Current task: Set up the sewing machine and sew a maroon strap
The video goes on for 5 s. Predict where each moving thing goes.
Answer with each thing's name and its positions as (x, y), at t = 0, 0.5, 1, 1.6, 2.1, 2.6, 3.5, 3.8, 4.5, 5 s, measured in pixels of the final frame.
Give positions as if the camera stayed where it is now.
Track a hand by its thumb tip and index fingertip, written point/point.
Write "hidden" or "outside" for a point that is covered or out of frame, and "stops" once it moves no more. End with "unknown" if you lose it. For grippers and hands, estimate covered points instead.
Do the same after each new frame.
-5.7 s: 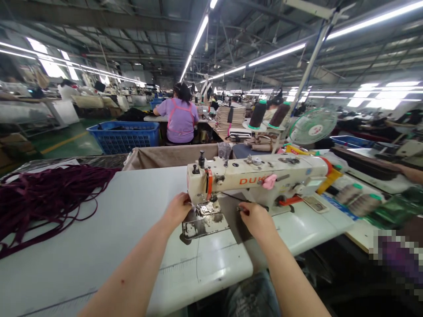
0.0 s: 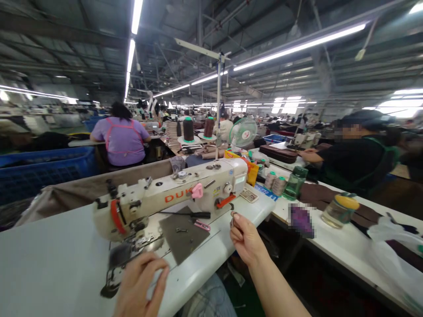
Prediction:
metal presser foot: (233, 220) (167, 263) (145, 272) (141, 269) (135, 262) (140, 236) (133, 241) (133, 240) (134, 243) (135, 243)
left hand: (164, 271)/(165, 265) (164, 270)/(165, 265) (139, 276)/(149, 267) (139, 277)/(145, 266) (131, 276)/(127, 261) (112, 237)/(121, 232) (123, 243)/(133, 234) stops
right hand: (234, 215)/(233, 219) (168, 257)/(172, 254) (146, 277)/(147, 267) (140, 274)/(139, 262) (138, 260)/(137, 259) (145, 229)/(143, 228) (135, 234)/(138, 235) stops

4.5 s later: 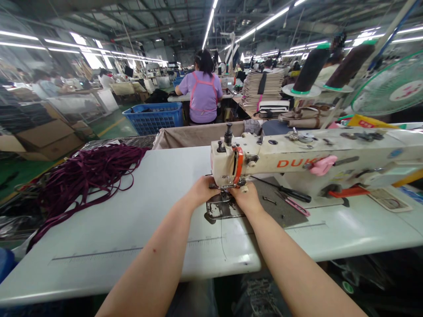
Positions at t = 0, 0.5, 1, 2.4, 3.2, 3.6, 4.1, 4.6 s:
small metal screw: (284, 216) (284, 216) (284, 216) (284, 216) (284, 216) (284, 216) (281, 215) (233, 191)
right hand: (228, 187)/(227, 189) (226, 187)/(227, 189) (226, 187)/(223, 186) (223, 188)/(222, 185) (233, 186)/(232, 182) (287, 209)/(281, 206) (285, 215)/(278, 215) (235, 191)/(231, 190)

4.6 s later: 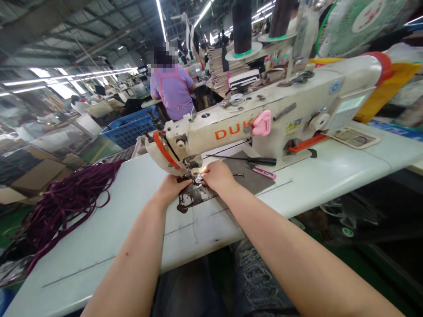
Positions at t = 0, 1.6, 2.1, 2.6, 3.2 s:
right hand: (204, 175)/(201, 175) (195, 172)/(196, 171) (195, 171)/(195, 171) (198, 171)/(198, 171) (201, 172)/(201, 174)

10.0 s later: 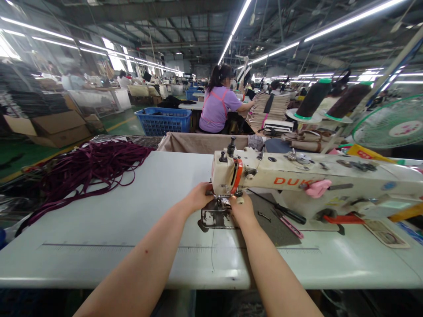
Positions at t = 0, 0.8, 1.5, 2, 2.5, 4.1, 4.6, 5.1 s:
black-handled screwdriver: (278, 207) (278, 207) (278, 207) (278, 207) (278, 207) (295, 208) (295, 221) (277, 214)
left hand: (211, 197)/(219, 194) (211, 198)/(220, 194) (211, 198)/(219, 195) (211, 198)/(221, 194) (211, 198)/(223, 194) (209, 196)/(209, 195) (261, 210)/(264, 216) (241, 197)/(250, 200)

